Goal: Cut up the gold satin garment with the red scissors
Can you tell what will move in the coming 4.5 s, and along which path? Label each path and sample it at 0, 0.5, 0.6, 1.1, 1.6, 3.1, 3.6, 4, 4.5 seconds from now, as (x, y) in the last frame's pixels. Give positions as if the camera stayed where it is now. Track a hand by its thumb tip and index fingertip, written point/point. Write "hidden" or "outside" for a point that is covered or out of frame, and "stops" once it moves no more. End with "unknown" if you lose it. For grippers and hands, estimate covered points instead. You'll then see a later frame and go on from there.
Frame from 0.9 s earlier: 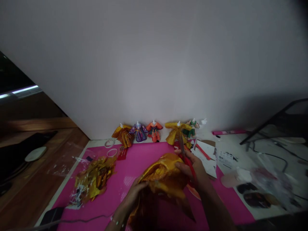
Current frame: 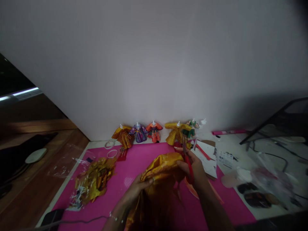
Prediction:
gold satin garment: (158, 185) (159, 184) (159, 184) (159, 182) (158, 183) (151, 180) stops
red scissors: (188, 162) (183, 162) (183, 162) (184, 164) (185, 169) (171, 204) stops
left hand: (155, 180)/(158, 170) (153, 170)/(156, 164) (154, 172)/(158, 166) (157, 173)/(158, 167) (154, 173)/(155, 168) (151, 171)/(150, 165) (152, 173)/(149, 168) (152, 173)/(149, 167) (151, 172)/(149, 169)

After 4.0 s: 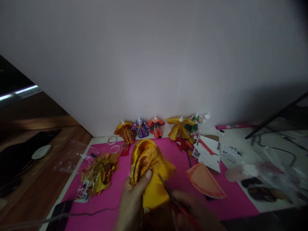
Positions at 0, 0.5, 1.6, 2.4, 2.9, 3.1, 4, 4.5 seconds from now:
left hand: (154, 171)/(151, 163) (154, 170)/(151, 166) (153, 171)/(151, 168) (153, 170)/(151, 167) (153, 171)/(152, 165) (154, 173)/(153, 166) (158, 173)/(157, 175) (159, 173)/(156, 173)
right hand: (165, 218)/(165, 219) (167, 227)/(163, 217) (167, 229)/(161, 215) (166, 219)/(166, 216) (168, 218)/(165, 217) (167, 223)/(165, 217) (170, 217)/(163, 214) (167, 210)/(166, 214)

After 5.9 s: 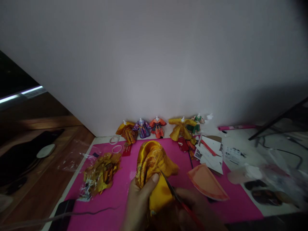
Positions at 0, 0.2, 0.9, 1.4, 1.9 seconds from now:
red scissors: (177, 198) (176, 199) (176, 199) (182, 202) (182, 204)
left hand: (160, 174)/(159, 171) (160, 174)/(159, 171) (159, 174)/(158, 171) (149, 170)/(151, 165) (149, 169)/(151, 163)

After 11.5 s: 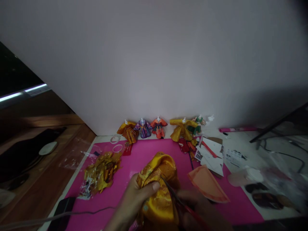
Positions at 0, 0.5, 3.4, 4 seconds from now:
gold satin garment: (160, 191) (160, 190) (159, 183) (160, 183)
red scissors: (180, 201) (180, 201) (180, 164) (186, 162)
left hand: (163, 184)/(166, 174) (163, 183)/(166, 175) (149, 165)/(150, 162) (158, 191)/(161, 185)
right hand: (190, 221)/(164, 216) (178, 216)/(161, 215) (173, 168)/(168, 159) (181, 165)/(174, 155)

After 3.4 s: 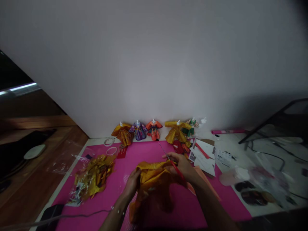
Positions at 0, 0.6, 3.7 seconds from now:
red scissors: (173, 165) (179, 163) (180, 165)
left hand: (144, 167)/(145, 164) (152, 192)/(155, 186) (153, 169)/(156, 165)
right hand: (167, 169)/(162, 160) (174, 166)/(168, 156) (170, 164)/(166, 159)

